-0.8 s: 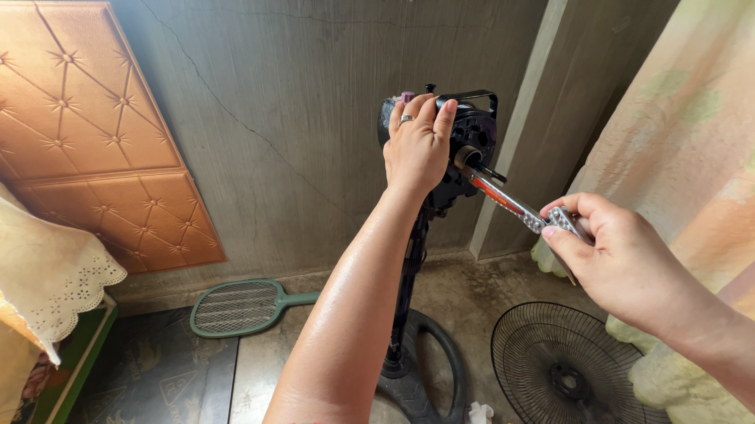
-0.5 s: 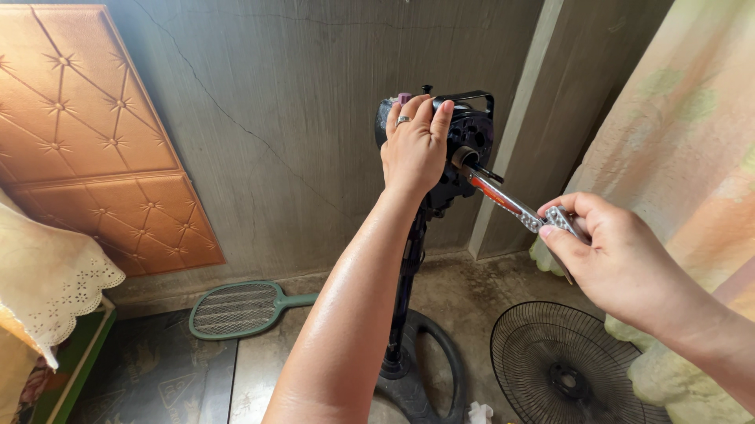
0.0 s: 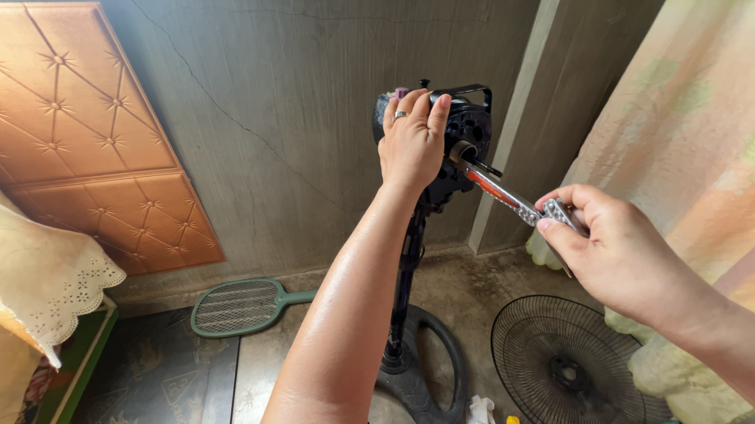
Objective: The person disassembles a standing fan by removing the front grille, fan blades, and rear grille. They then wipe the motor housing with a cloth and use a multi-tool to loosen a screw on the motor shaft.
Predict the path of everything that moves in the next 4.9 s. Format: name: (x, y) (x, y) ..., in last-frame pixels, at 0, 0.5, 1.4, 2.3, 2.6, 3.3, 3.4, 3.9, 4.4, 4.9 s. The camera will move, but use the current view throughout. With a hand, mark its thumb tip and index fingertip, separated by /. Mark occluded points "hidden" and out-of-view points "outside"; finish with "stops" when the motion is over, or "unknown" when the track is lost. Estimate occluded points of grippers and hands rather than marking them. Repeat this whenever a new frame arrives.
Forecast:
silver and red multi-tool: (526, 211) (525, 217) (518, 220) (519, 222) (519, 221) (526, 240) (530, 236) (524, 221) (520, 180) (505, 196)
left hand: (445, 101)/(436, 99) (446, 102)/(436, 101) (447, 102)/(436, 101) (446, 103)/(435, 101) (446, 103)/(435, 103) (445, 101)/(434, 99) (446, 101)/(434, 98) (439, 99)/(432, 100) (435, 99)/(433, 99) (430, 121)/(396, 109)
right hand: (539, 222)/(543, 217) (536, 231)/(544, 223) (533, 242)/(542, 228) (530, 241)/(541, 227) (532, 240)/(540, 228) (541, 238)/(548, 253) (544, 234)/(547, 248) (524, 206)/(519, 226) (526, 189)/(528, 180) (545, 225)/(519, 191)

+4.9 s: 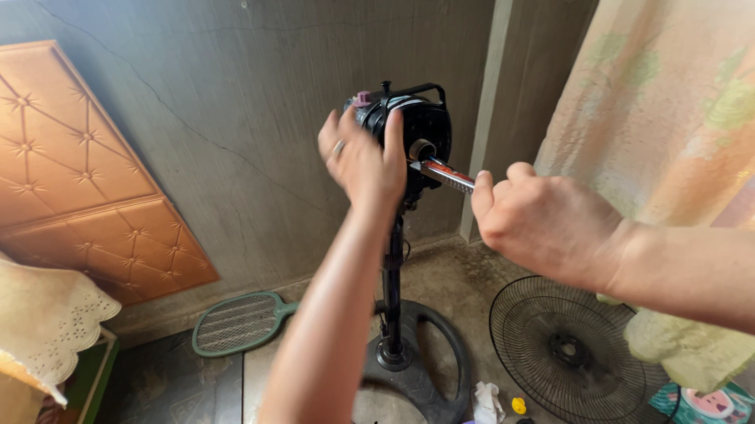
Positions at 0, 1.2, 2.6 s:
silver and red multi-tool: (468, 185) (464, 198) (450, 215)
left hand: (394, 122)/(360, 114) (437, 171)/(445, 186) (433, 176)/(438, 198)
right hand: (509, 208)/(481, 179) (476, 200)/(493, 231) (460, 223)/(459, 238)

